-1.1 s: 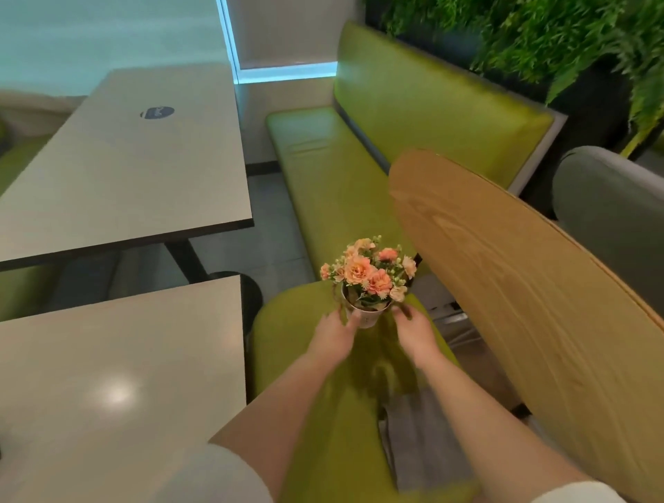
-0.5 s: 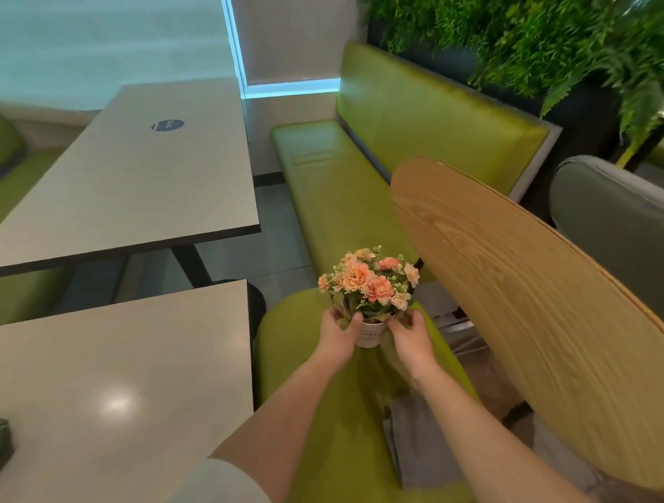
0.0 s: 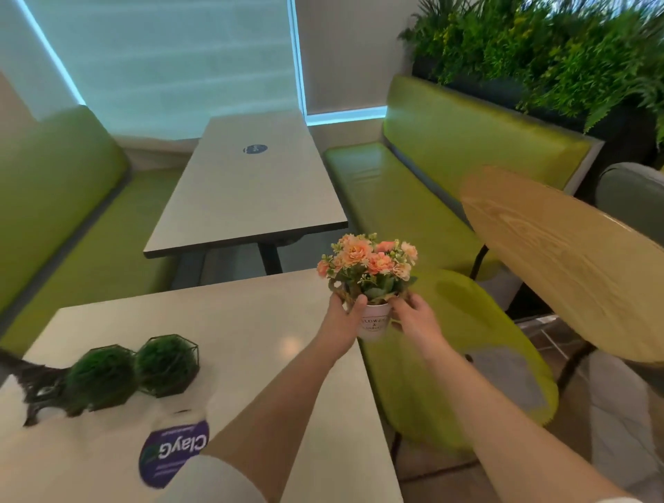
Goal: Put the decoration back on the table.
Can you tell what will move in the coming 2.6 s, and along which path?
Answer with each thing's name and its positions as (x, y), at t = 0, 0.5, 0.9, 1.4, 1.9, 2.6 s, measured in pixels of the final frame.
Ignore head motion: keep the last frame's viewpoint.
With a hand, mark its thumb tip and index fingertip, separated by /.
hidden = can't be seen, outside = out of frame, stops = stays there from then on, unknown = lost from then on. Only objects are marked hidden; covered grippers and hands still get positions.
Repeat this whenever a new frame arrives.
small pot of peach flowers: (370, 281) (195, 293) (122, 287) (112, 294) (123, 309) (135, 317)
left hand: (368, 295)/(353, 286) (180, 305)/(169, 300) (112, 303)/(115, 303) (109, 313)/(99, 315) (124, 327)/(117, 329) (111, 323)/(111, 332)
right hand: (389, 296)/(390, 291) (218, 300)/(229, 295) (141, 296)/(159, 286) (120, 306)/(142, 296) (135, 321)/(144, 320) (160, 320)/(166, 319)

